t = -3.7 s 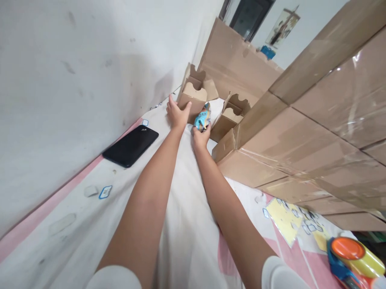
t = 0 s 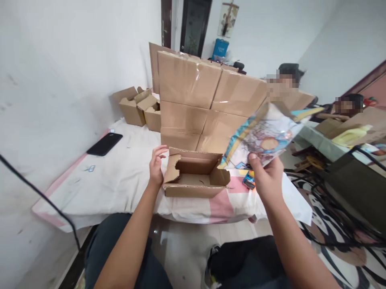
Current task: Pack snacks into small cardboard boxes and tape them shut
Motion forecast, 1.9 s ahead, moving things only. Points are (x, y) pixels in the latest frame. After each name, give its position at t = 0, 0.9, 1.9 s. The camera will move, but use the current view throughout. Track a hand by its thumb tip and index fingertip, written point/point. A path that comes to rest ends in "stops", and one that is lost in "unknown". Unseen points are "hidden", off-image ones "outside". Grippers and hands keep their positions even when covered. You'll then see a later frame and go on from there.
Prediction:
small cardboard box: (194, 175) (177, 175) (189, 179)
colorful snack packet: (265, 138) (180, 175) (187, 181)
left hand: (160, 155)/(170, 152) (135, 157)/(152, 148) (165, 160)/(166, 161)
right hand: (249, 154)/(250, 152) (188, 170)/(183, 163) (219, 196)/(213, 161)

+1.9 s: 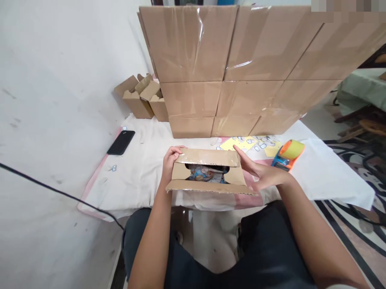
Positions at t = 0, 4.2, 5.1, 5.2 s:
orange and blue tape dispenser: (288, 156) (298, 160) (339, 181) (341, 181)
right hand: (246, 189)/(234, 148) (296, 150)/(292, 156) (319, 159)/(305, 169) (319, 157)/(304, 167)

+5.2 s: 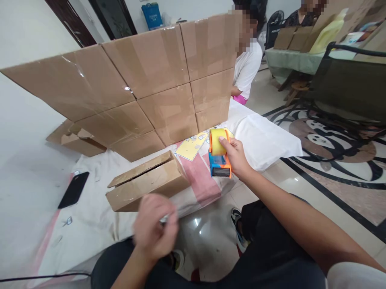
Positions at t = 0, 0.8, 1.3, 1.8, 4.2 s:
orange and blue tape dispenser: (220, 153) (206, 156) (221, 146) (233, 146) (222, 160)
strip of clear tape: hidden (206, 173) (221, 174) (228, 177) (217, 190)
left hand: (175, 210)/(175, 206) (207, 172)/(211, 176) (226, 187)/(230, 195) (232, 188)/(235, 197) (221, 204)/(219, 210)
right hand: (219, 136)/(218, 147) (211, 144)/(216, 160) (224, 125)/(224, 139) (233, 135)/(230, 141) (217, 144)/(214, 153)

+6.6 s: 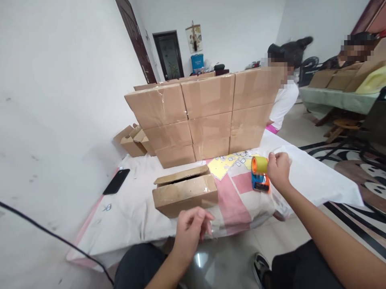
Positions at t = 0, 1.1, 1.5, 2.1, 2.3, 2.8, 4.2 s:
strip of clear tape: (209, 231) (204, 209) (203, 194) (186, 179) (185, 179) (183, 178) (184, 185)
left hand: (203, 208)/(215, 222) (197, 208)/(203, 210) (176, 203)/(172, 200) (184, 202)/(184, 186) (183, 202)/(184, 187) (183, 202)/(184, 186) (208, 212)/(212, 205)

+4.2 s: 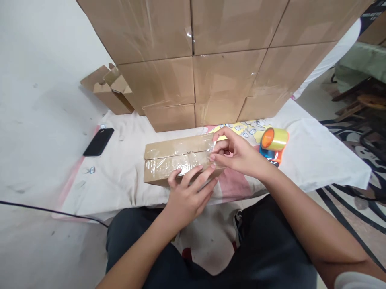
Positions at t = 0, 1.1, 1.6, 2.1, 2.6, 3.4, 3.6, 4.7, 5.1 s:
small cardboard box: (183, 160) (184, 160) (184, 160) (186, 159) (185, 157) (184, 158) (184, 158) (194, 156) (193, 155)
small blue and white sticker: hidden hidden hidden hidden hidden (243, 128) (234, 130) (223, 159) (222, 161)
left hand: (210, 189)/(216, 182) (214, 193)/(215, 186) (211, 190)/(214, 182) (193, 175)/(194, 157) (194, 176)/(195, 158) (195, 179)/(196, 167) (190, 177)/(192, 165) (192, 174)/(198, 165) (191, 175)/(198, 163)
right hand: (212, 158)/(216, 145) (205, 140)/(209, 143) (207, 138)/(213, 128) (207, 137)/(210, 134) (252, 120)/(249, 120) (244, 136)/(240, 131) (236, 134)/(232, 129) (222, 157)/(224, 157) (221, 161)/(222, 158)

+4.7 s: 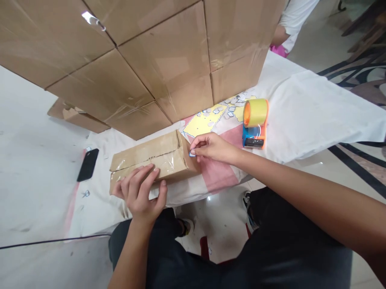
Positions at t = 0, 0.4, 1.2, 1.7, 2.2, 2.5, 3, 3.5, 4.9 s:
small cardboard box: (154, 162) (154, 161) (150, 159) (151, 158) (152, 158) (153, 158) (150, 170) (151, 170) (146, 169)
small blue and white sticker: (192, 154) (192, 157) (189, 159) (187, 158) (187, 158) (187, 158) (182, 175) stops
left hand: (161, 180)/(159, 170) (161, 180)/(159, 168) (156, 182)/(153, 169) (157, 182)/(153, 169) (158, 183)/(153, 169) (161, 183)/(153, 170) (185, 182)/(161, 176) (181, 181)/(159, 178) (179, 180)/(159, 178)
right hand: (190, 153)/(192, 152) (190, 157)/(192, 154) (187, 162)/(188, 156) (185, 161)/(187, 158) (183, 162)/(191, 162) (186, 160)/(188, 147) (182, 177)/(185, 160) (181, 178)/(185, 161) (180, 173)/(183, 163)

